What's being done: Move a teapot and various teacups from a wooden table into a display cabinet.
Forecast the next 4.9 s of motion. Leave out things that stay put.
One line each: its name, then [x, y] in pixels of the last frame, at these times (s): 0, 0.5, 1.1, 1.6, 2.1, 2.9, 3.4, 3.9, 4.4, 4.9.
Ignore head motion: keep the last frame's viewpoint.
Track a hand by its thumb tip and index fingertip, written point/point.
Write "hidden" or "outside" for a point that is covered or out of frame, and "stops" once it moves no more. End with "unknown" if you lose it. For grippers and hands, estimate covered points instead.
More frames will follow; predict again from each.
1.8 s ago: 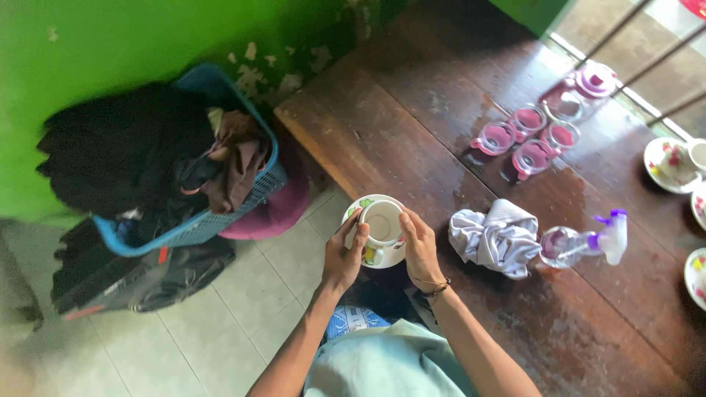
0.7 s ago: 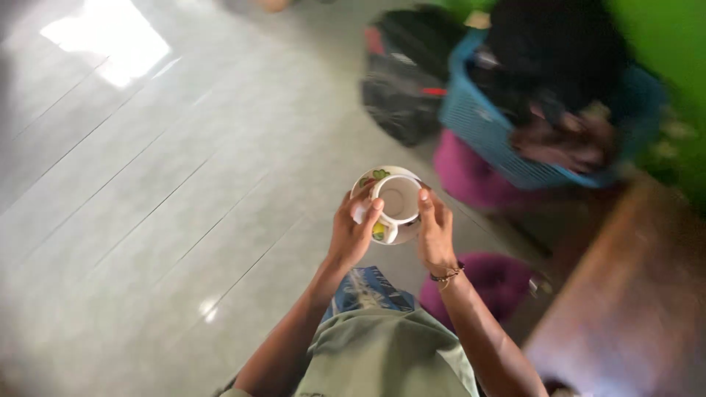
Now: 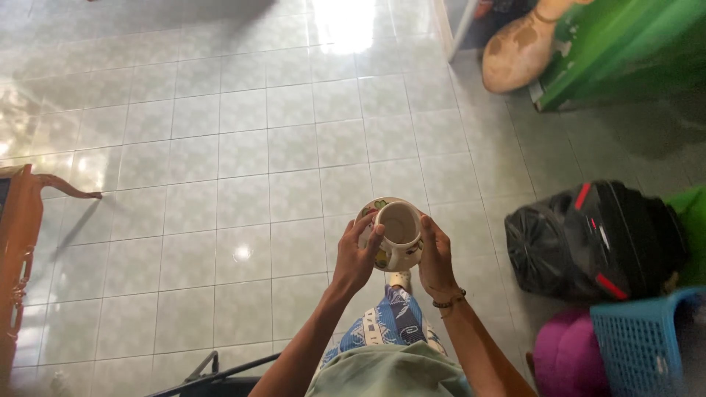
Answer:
white floral teacup with saucer: [394, 230] [366, 115] [310, 27] outside outside outside outside outside outside outside
left hand: [384, 228]/[380, 214] [359, 108]/[352, 107] [300, 16]/[298, 21] outside outside outside outside outside outside outside
right hand: [428, 219]/[408, 211] [392, 96]/[374, 103] [330, 8]/[319, 17] outside outside outside outside outside outside outside

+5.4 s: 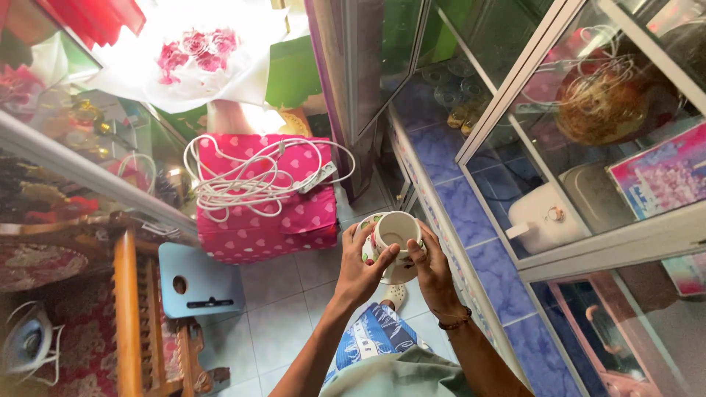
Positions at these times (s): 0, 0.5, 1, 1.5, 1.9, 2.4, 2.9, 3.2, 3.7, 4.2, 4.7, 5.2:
white floral teacup with saucer: [394, 243] [437, 120] outside outside outside outside outside outside outside outside outside outside
left hand: [397, 250]/[379, 225] [430, 126]/[422, 109] outside outside outside outside outside outside outside outside outside outside
right hand: [415, 241]/[411, 221] [458, 119]/[448, 117] outside outside outside outside outside outside outside outside outside outside

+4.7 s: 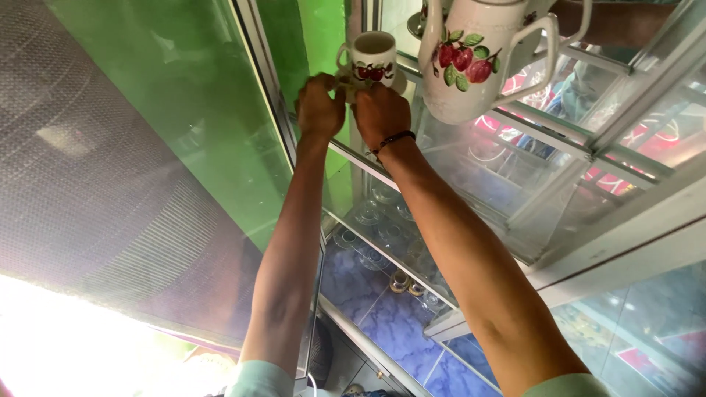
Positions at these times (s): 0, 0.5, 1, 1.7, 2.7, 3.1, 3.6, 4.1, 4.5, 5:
white floral teacup with saucer: [372, 65] [364, 50] [365, 47] [370, 45] [368, 51] [368, 51] [368, 51] [368, 51] [368, 51] hidden
left hand: [342, 88]/[335, 80] [332, 95]/[335, 77] [336, 98]/[334, 74] [336, 101]/[334, 68] [363, 152]/[364, 134] [425, 277]/[425, 239] [487, 362]/[486, 320] outside/[521, 390] outside outside
right hand: [355, 105]/[364, 105] [368, 98]/[365, 90] [368, 97]/[367, 90] [365, 103]/[363, 87] [396, 159]/[393, 156] [430, 248]/[428, 238] [497, 345]/[490, 324] outside/[555, 385] outside outside

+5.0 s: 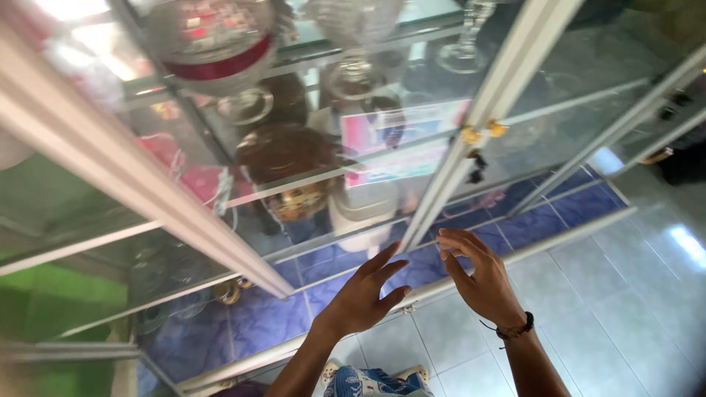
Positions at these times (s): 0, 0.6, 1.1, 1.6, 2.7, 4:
left hand: [406, 294]/[407, 263] [545, 345]/[542, 304] [630, 393]/[635, 351] outside outside outside
right hand: [445, 256]/[439, 237] [583, 328]/[585, 298] outside outside outside outside

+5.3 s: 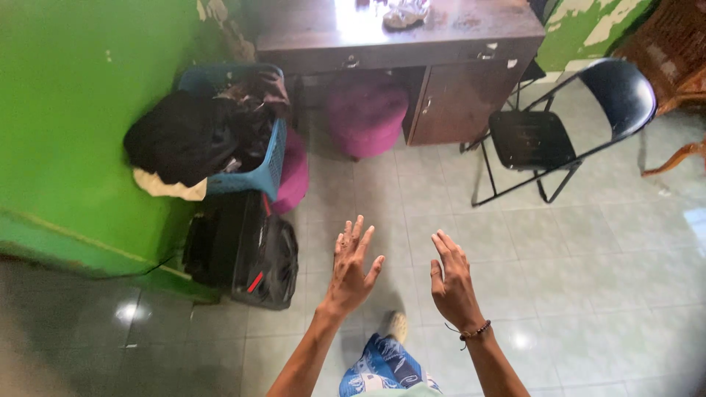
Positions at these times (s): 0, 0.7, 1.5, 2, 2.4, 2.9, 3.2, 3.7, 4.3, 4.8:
left hand: [382, 259]/[372, 227] [393, 167]/[383, 141] [415, 95]/[406, 72] [431, 47]/[422, 27] [415, 19]/outside outside outside outside outside outside
right hand: [435, 262]/[434, 236] [432, 167]/[431, 144] [449, 95]/[447, 76] [475, 44]/[473, 28] outside outside outside outside outside outside

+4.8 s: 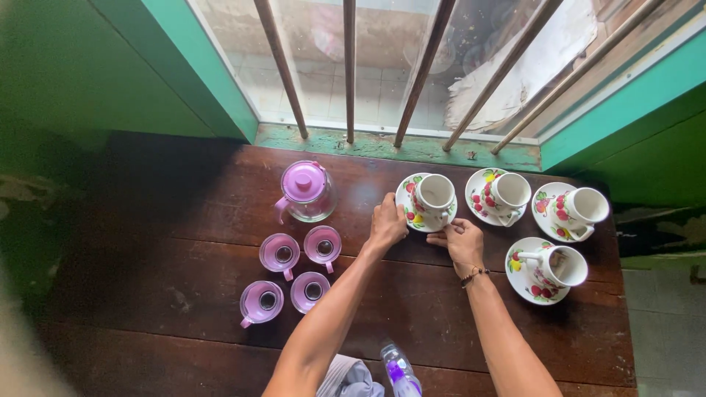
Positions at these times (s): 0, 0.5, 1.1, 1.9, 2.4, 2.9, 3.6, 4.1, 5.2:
white floral teacup with saucer: [428, 200] [412, 285] outside outside outside outside hidden hidden hidden
left hand: [403, 203]/[397, 198] [377, 266]/[375, 255] outside/[316, 396] outside outside outside outside unknown
right hand: [446, 220]/[444, 221] [438, 278]/[440, 273] outside/[415, 369] outside outside outside outside unknown

